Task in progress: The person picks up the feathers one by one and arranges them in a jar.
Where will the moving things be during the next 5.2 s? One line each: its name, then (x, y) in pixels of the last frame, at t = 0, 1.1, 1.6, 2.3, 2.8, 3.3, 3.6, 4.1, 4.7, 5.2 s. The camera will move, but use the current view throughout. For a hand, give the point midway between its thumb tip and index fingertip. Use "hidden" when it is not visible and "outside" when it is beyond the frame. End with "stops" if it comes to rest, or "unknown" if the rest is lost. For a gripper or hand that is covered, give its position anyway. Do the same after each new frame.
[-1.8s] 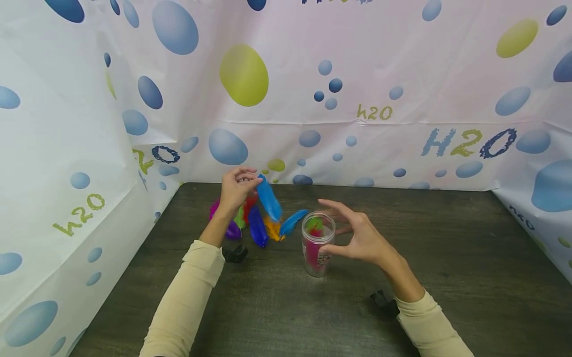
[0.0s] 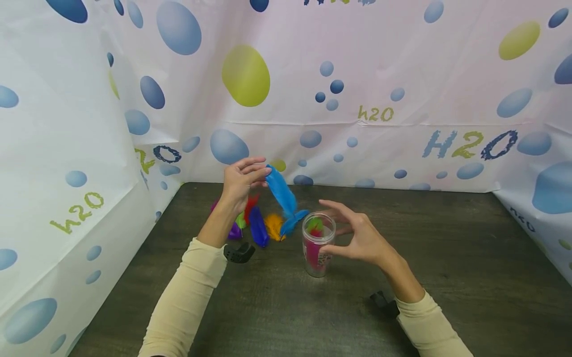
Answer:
light blue feather: (282, 191) (299, 194) (304, 198) (310, 205) (313, 211) (314, 216) (314, 253) stops
left hand: (266, 163) (281, 162) (288, 164) (299, 173) (304, 179) (306, 182) (307, 184) (302, 183) (288, 187) (274, 193)

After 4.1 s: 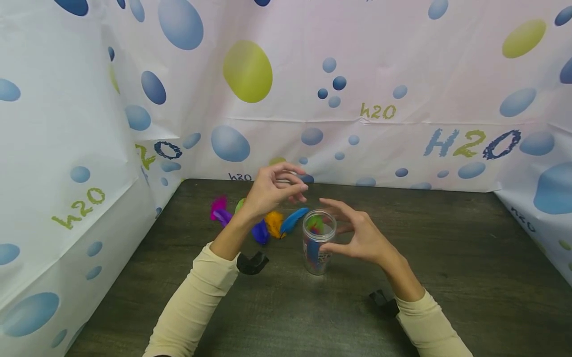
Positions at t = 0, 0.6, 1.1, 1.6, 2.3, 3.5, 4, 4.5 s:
left hand: (304, 181) (289, 184) (275, 191) (270, 194) (250, 198) stops

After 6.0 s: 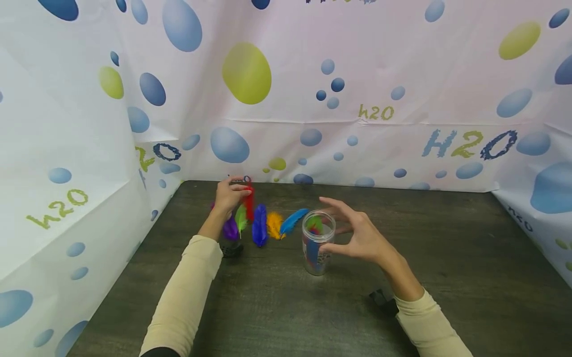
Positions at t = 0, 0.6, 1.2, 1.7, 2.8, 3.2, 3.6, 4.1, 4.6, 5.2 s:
red feather: (249, 201) (257, 194) (261, 195) (268, 191) (278, 185) (290, 184) (298, 192) (306, 201) (311, 209) (313, 212)
left hand: (246, 185) (245, 175) (252, 173) (256, 166) (267, 151) (277, 149) (288, 155) (300, 165) (308, 176) (310, 179)

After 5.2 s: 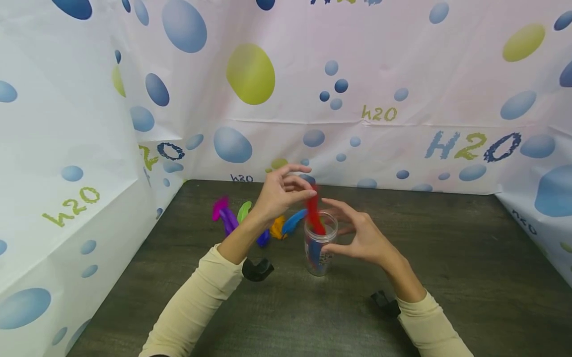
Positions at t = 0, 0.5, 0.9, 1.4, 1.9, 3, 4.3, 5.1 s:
red feather: (315, 213) (318, 218) (318, 218) (318, 219) (323, 223) stops
dark blue feather: (264, 238) (264, 238) (264, 238) (264, 238) (264, 238) (264, 238) (264, 238) (270, 229)
left hand: (312, 181) (312, 182) (311, 185) (322, 197) (311, 193) (268, 193) (264, 203) (263, 208)

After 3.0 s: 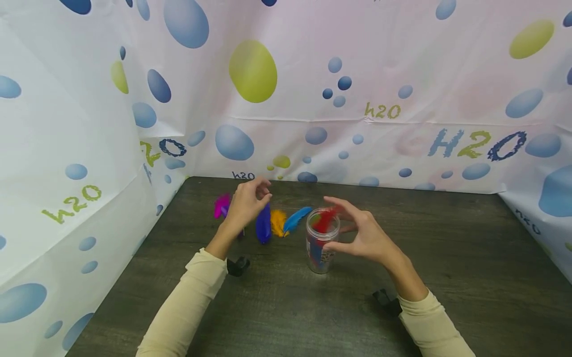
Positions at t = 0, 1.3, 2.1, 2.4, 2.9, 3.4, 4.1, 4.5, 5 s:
dark blue feather: (264, 224) (264, 224) (271, 225) (270, 225) (270, 224) (272, 217) (270, 214) (273, 205) (285, 196)
left hand: (270, 191) (266, 202) (264, 207) (263, 205) (262, 199) (259, 193) (259, 185) (256, 175) (262, 161)

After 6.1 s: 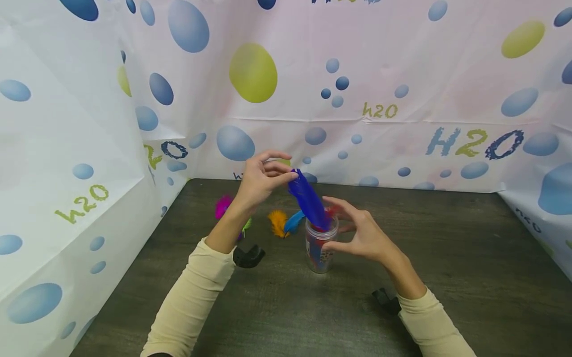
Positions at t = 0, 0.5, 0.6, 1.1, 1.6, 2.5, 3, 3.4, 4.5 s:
dark blue feather: (309, 201) (316, 205) (318, 208) (319, 247) stops
left hand: (293, 166) (306, 173) (309, 175) (316, 187) (297, 176) (280, 194) (278, 203) (276, 207) (274, 208)

